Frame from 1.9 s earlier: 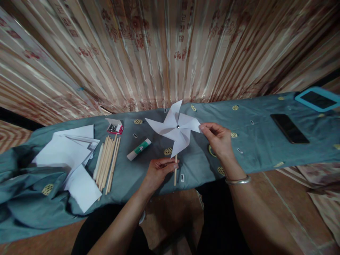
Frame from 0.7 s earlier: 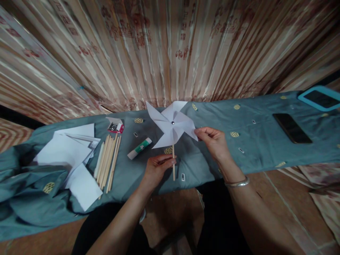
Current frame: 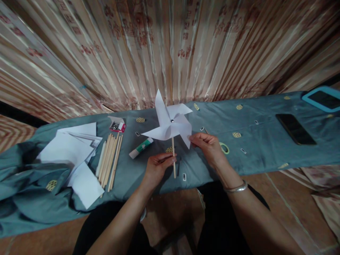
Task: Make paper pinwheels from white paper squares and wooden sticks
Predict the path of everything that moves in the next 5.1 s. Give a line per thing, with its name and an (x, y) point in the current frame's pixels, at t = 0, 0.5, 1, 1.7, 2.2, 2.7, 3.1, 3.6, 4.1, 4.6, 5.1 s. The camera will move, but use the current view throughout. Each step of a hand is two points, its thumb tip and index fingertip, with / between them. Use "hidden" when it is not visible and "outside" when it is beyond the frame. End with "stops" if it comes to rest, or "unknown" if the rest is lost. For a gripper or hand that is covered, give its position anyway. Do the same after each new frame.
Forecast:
white paper pinwheel on wooden stick: (172, 123) (173, 123) (173, 123) (172, 123) (178, 126) (175, 124) (171, 124) (171, 123) (172, 123) (165, 119) (169, 118)
right hand: (188, 138)/(191, 143) (182, 142)/(185, 147) (178, 145)/(181, 150) (189, 135)/(189, 142) (201, 126)/(201, 126) (196, 130)/(197, 132) (191, 134)/(193, 138) (184, 142)/(187, 147) (176, 148)/(179, 152) (170, 163)/(172, 165) (173, 162)/(173, 164)

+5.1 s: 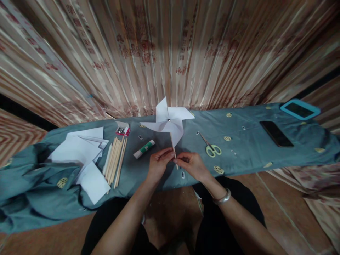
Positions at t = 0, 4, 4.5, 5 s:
white paper pinwheel on wooden stick: (169, 123) (228, 118) stops
white paper square: hidden (83, 151) (84, 150) (99, 132)
right hand: (173, 160)/(173, 163) (97, 153)/(103, 156) (102, 149)/(107, 152) (124, 129)/(126, 135)

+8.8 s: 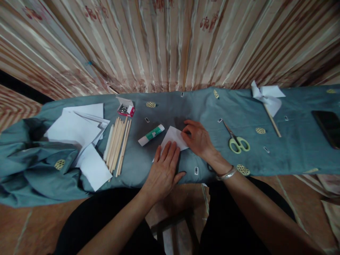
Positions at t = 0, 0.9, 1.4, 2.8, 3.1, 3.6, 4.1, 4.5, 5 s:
white paper square: (173, 140) (176, 140) (179, 142) (179, 142) (179, 142) (178, 141) (201, 138) (194, 147) (186, 149)
left hand: (186, 172)/(180, 149) (184, 172)/(179, 150) (160, 183)/(159, 162) (185, 176)/(179, 154) (163, 183)/(160, 162) (163, 173)/(154, 153) (192, 165)/(212, 154) (182, 160)/(188, 160) (174, 163)/(176, 161)
right hand: (183, 132)/(181, 135) (184, 145)/(190, 128) (205, 139)/(206, 127) (206, 139)/(205, 129) (211, 138)/(206, 128) (197, 140)/(198, 139) (205, 164)/(202, 166) (209, 160)/(196, 152) (203, 154)/(200, 154)

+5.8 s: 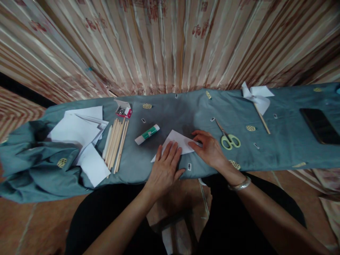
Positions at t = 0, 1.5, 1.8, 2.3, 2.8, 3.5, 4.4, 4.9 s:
white paper square: (175, 144) (178, 144) (176, 145) (174, 144) (173, 141) (180, 139) (182, 137) (171, 122)
left hand: (185, 169)/(181, 149) (179, 176)/(174, 152) (160, 183)/(158, 161) (155, 176)/(152, 157) (155, 152)/(150, 136) (169, 139)/(169, 141) (171, 139)/(170, 139) (158, 125)/(157, 123)
right hand: (190, 142)/(191, 144) (191, 148)/(195, 134) (204, 146)/(201, 137) (189, 145)/(189, 138) (196, 145)/(193, 145) (200, 142)/(195, 139) (184, 136)/(186, 131) (228, 139)/(229, 135)

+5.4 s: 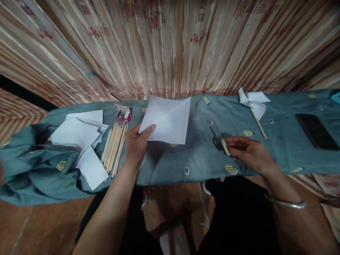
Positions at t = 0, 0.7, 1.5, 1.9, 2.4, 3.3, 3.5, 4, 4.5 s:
white paper square: (167, 120) (160, 114) (170, 118) (171, 119) (171, 122) (173, 125) (174, 125) (174, 125) (177, 128)
green-handled scissors: (219, 140) (194, 158) stops
left hand: (155, 126)/(153, 127) (148, 122)/(147, 123) (158, 126)/(156, 128) (158, 127)/(156, 127) (158, 127)/(156, 125) (159, 128)/(158, 127) (161, 129)/(160, 127) (161, 129)/(160, 127) (164, 131)/(163, 131)
right hand: (223, 146)/(223, 142) (199, 168)/(184, 159) (199, 172)/(186, 159) (197, 173)/(186, 159) (195, 172)/(184, 161) (191, 168)/(185, 159) stops

